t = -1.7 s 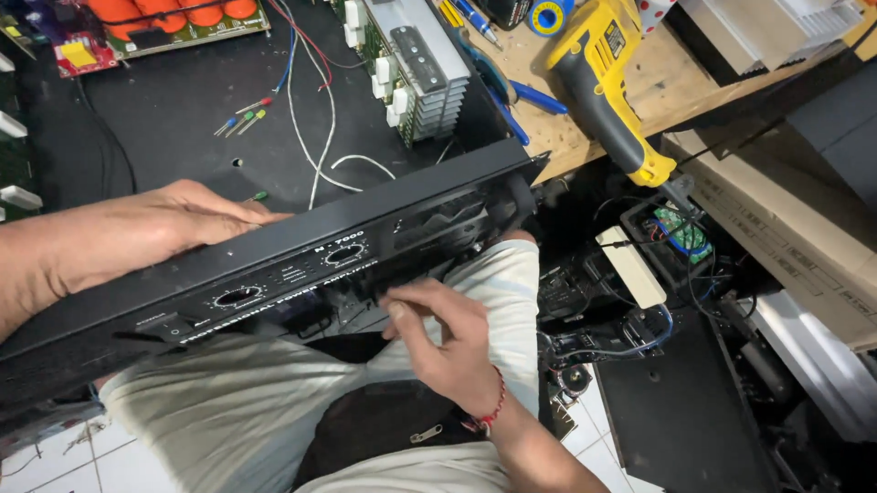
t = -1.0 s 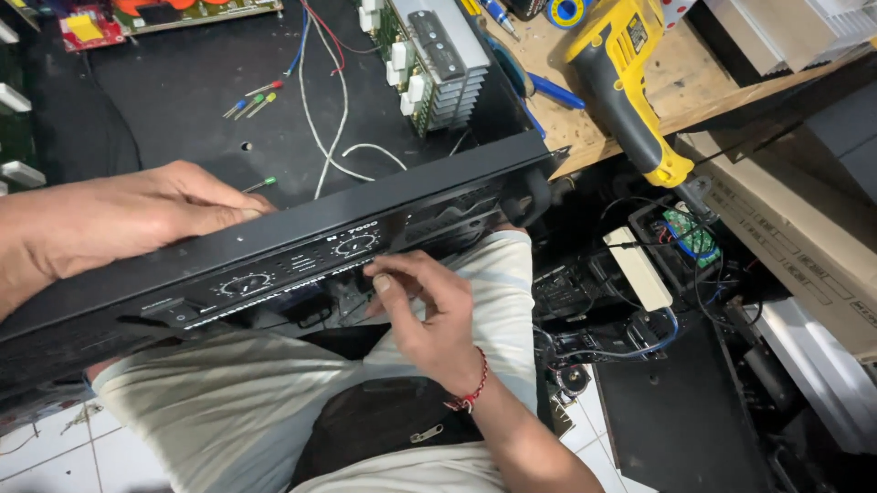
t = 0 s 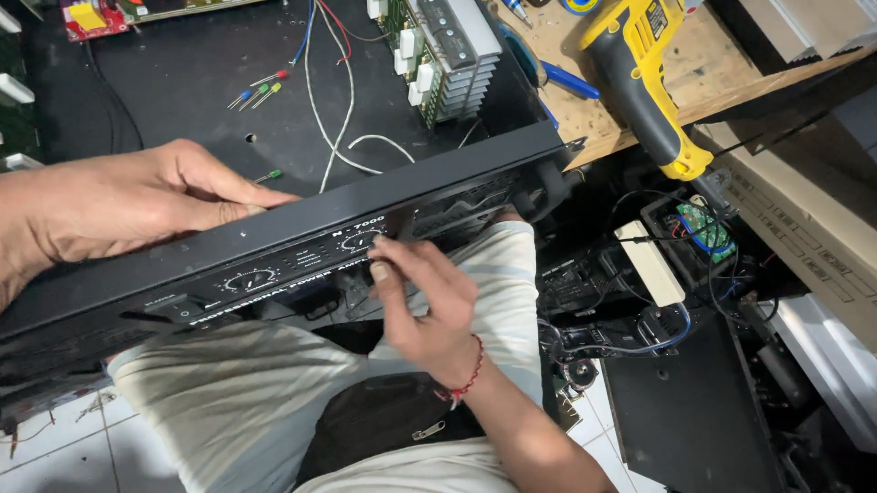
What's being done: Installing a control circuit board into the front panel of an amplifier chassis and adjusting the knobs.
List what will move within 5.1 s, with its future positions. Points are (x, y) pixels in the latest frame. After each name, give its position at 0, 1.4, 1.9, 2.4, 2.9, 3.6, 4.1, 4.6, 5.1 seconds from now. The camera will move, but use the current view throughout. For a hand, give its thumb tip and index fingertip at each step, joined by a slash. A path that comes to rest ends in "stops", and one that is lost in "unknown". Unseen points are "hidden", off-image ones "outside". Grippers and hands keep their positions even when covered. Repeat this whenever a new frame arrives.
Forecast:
left hand: (263, 223)/(311, 220) (279, 213)/(316, 217) (267, 201)/(312, 206) (271, 210)/(310, 202) (257, 212)/(300, 210) (235, 217)/(280, 209) (239, 219)/(284, 213) (235, 216)/(279, 209) (237, 221)/(283, 223)
right hand: (379, 266)/(378, 243) (350, 257)/(360, 251) (350, 251)/(354, 247) (370, 260)/(372, 256) (390, 258)/(391, 248) (330, 172)/(393, 150) (331, 196)/(386, 204) (349, 185)/(355, 210) (371, 177)/(353, 206)

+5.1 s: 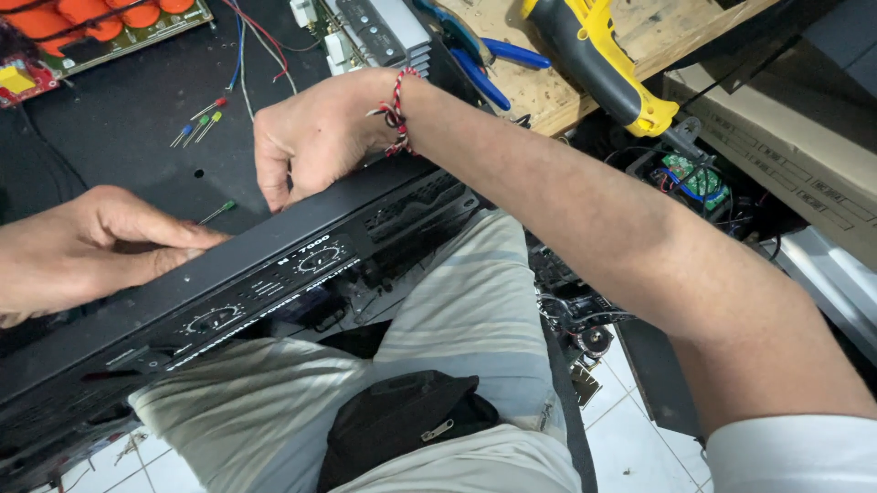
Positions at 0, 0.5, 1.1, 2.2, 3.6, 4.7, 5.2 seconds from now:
left hand: (198, 262)/(247, 255) (186, 267)/(229, 254) (205, 265)/(232, 250) (196, 265)/(234, 243) (221, 262)/(268, 232) (176, 285)/(249, 263) (168, 288)/(231, 261)
right hand: (315, 199)/(304, 231) (320, 197)/(317, 232) (306, 232)/(307, 244) (323, 271)/(327, 277) (304, 290)/(308, 267) (294, 338)/(291, 332) (306, 336)/(302, 334)

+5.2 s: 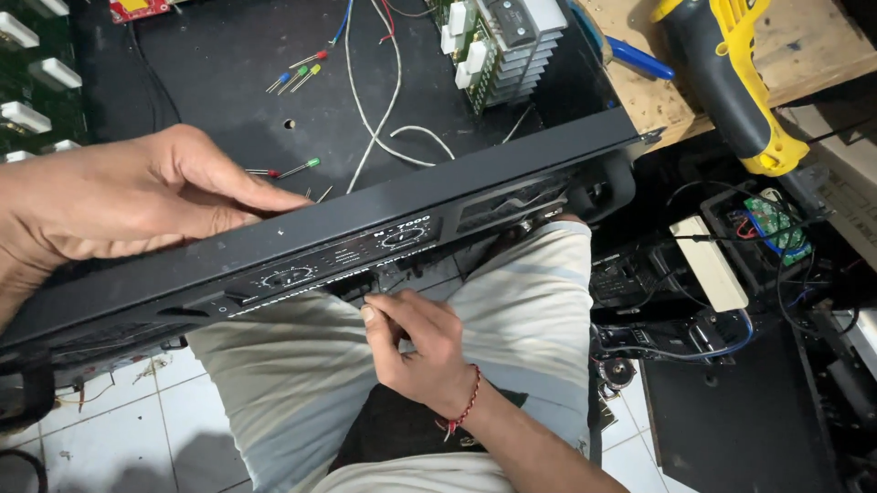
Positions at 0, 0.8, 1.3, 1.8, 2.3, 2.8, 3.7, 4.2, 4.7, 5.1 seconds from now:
left hand: (245, 229)/(310, 214) (249, 235)/(304, 216) (265, 222)/(311, 202) (310, 205)/(273, 252) (294, 205)/(333, 206) (337, 249)/(399, 204) (341, 289)/(384, 270) (330, 283)/(391, 223) (351, 277)/(424, 221) (300, 239)/(369, 221)
right hand: (370, 308)/(366, 304) (357, 310)/(355, 304) (401, 285)/(398, 275) (495, 243)/(493, 232) (497, 237)/(491, 229) (468, 258)/(471, 244) (380, 343)/(406, 248) (420, 309)/(435, 252) (385, 336)/(380, 294) (321, 337)/(305, 304)

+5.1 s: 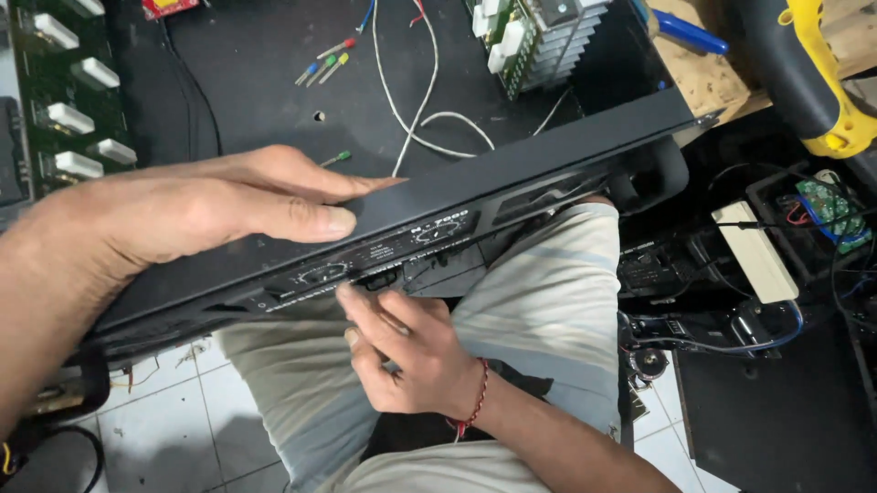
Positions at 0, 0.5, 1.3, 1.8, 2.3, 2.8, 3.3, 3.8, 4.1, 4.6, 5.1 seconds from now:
left hand: (346, 226)/(411, 208) (318, 214)/(364, 212) (306, 211)/(312, 238) (306, 214)/(313, 239) (309, 213)/(302, 234) (303, 215)/(298, 234) (308, 214)/(293, 234) (301, 215)/(292, 233) (310, 216)/(305, 233) (316, 217)/(328, 233) (297, 196)/(322, 205)
right hand: (360, 325)/(344, 292) (325, 294)/(325, 278) (318, 272)/(309, 288) (312, 283)/(325, 276) (324, 276)/(313, 291) (326, 275)/(315, 287) (322, 282)/(317, 288) (310, 282)/(318, 287) (324, 277)/(308, 292) (324, 314)/(322, 289) (283, 308)/(297, 266)

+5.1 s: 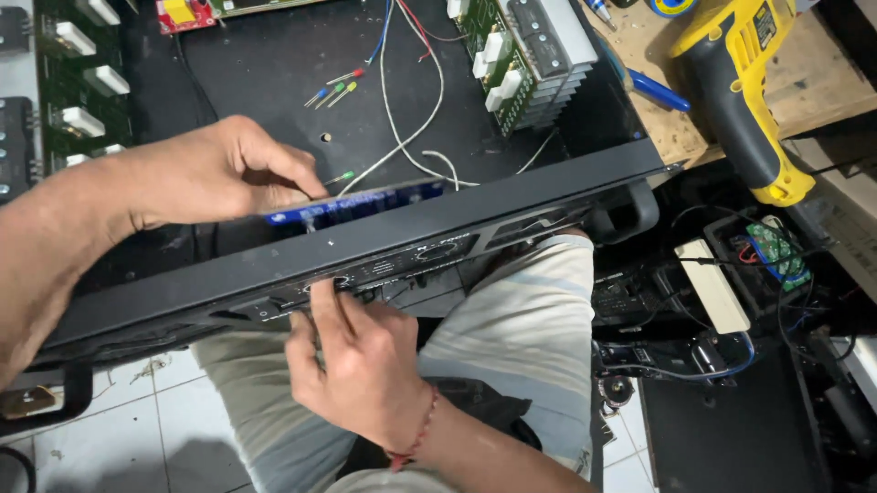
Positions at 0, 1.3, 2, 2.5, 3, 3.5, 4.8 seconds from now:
blue control circuit board with two black knobs: (355, 204) (59, 86) outside outside outside outside outside
right hand: (298, 317)/(313, 277) (362, 101)/(337, 65) (147, 200)/(129, 159) (35, 256)/(27, 257) (10, 321)/outside outside outside

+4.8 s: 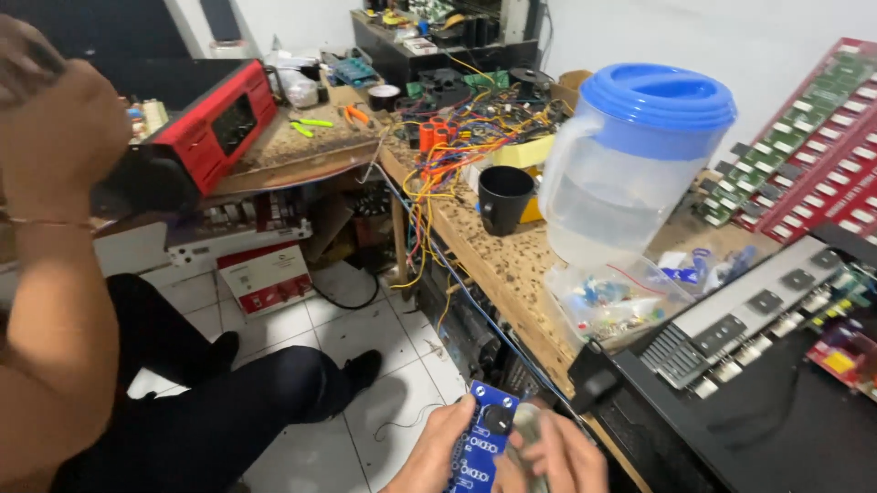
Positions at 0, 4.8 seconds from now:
blue control circuit board with two black knobs: (481, 444) (542, 431)
left hand: (475, 391)/(502, 428) (258, 355)/(273, 341)

